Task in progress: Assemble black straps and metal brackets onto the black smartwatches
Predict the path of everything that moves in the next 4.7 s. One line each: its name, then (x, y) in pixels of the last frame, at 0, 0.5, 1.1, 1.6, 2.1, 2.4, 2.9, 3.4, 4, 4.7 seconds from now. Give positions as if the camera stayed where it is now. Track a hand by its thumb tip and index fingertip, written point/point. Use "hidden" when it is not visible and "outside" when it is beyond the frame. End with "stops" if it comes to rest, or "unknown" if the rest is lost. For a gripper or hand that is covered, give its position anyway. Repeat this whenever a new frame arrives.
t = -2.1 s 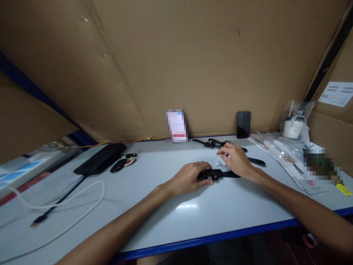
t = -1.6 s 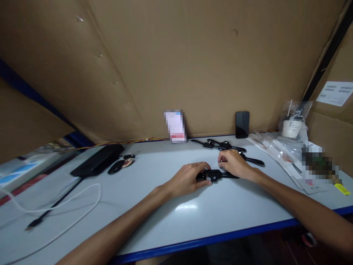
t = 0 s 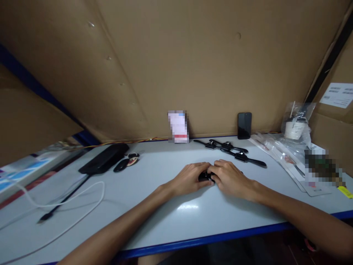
right hand: (215, 177)/(211, 180) (214, 178)/(211, 177) (216, 179)/(213, 179) (211, 168)/(216, 176) (212, 175)/(217, 183) (212, 175)/(217, 182) (213, 173)/(217, 181) (214, 171)/(216, 179) (215, 170)/(223, 177) (220, 174)/(221, 181)

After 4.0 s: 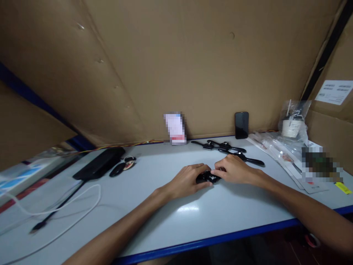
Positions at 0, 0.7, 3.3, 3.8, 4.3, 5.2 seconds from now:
black watch-shaped piece with metal fittings: (211, 177) (209, 176) (211, 178) (215, 177) (214, 177) (188, 177)
black watch-shaped piece with metal fittings: (225, 146) (225, 146) (225, 146) (225, 146) (225, 146) (229, 155)
black watch-shaped piece with metal fittings: (240, 157) (240, 157) (240, 157) (240, 157) (240, 157) (252, 166)
left hand: (213, 183)/(210, 176) (212, 182)/(210, 175) (208, 183)/(210, 177) (210, 182)/(213, 176) (210, 183)/(212, 175) (198, 169)/(192, 166)
right hand: (213, 171)/(221, 177) (219, 174)/(219, 181) (206, 170)/(213, 173) unknown

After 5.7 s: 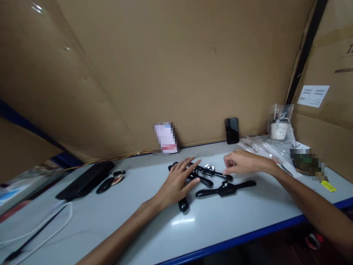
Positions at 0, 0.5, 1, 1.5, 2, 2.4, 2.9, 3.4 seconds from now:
black watch-shaped piece with metal fittings: (179, 188) (175, 188) (136, 198) (127, 188) (129, 183) (124, 186) stops
black watch-shaped piece with metal fittings: (194, 175) (182, 186) (139, 202) (139, 198) (136, 190) (127, 196) stops
black watch-shaped piece with metal fittings: (209, 171) (203, 176) (164, 184) (156, 186) (148, 178) (145, 181) stops
black watch-shaped piece with metal fittings: (227, 189) (236, 186) (241, 170) (238, 170) (236, 170) (210, 175) (207, 172) (205, 177)
left hand: (197, 177)/(200, 161) (197, 174)/(197, 174) (166, 171)/(153, 178) (171, 170)/(172, 169) (155, 198)/(163, 180) (206, 190)/(209, 167) (207, 171)/(203, 171) (203, 175)/(203, 177)
right hand: (223, 175)/(227, 171) (250, 177)/(243, 180) (248, 162)/(242, 164) (245, 162)/(240, 164) (243, 163)/(238, 163) (223, 172)/(218, 169) (213, 173)/(209, 173) (209, 177)/(204, 170)

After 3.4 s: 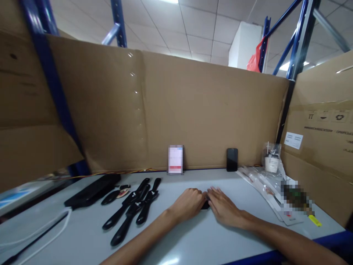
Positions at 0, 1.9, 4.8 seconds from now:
right hand: (210, 201)/(205, 194) (210, 197)/(211, 189) (212, 199)/(213, 191)

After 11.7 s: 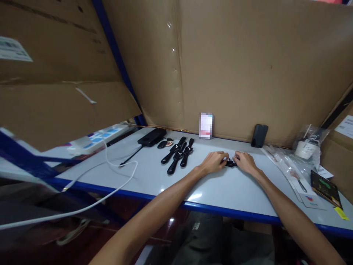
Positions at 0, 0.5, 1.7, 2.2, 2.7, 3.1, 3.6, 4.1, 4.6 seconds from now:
left hand: (224, 161)/(229, 161) (226, 161)/(227, 161) (226, 160)/(225, 165) (226, 162)/(233, 161) (229, 161)/(223, 163) (223, 163)/(224, 163) (218, 161)/(232, 163) (224, 164)/(229, 164) (222, 154)/(221, 158)
right hand: (234, 158)/(234, 159) (234, 158)/(234, 159) (234, 157)/(235, 159) (236, 158)/(237, 160) (232, 158)/(232, 162) (231, 165)/(231, 165) (232, 162)/(231, 165) (232, 162)/(231, 165) (229, 164)/(227, 161)

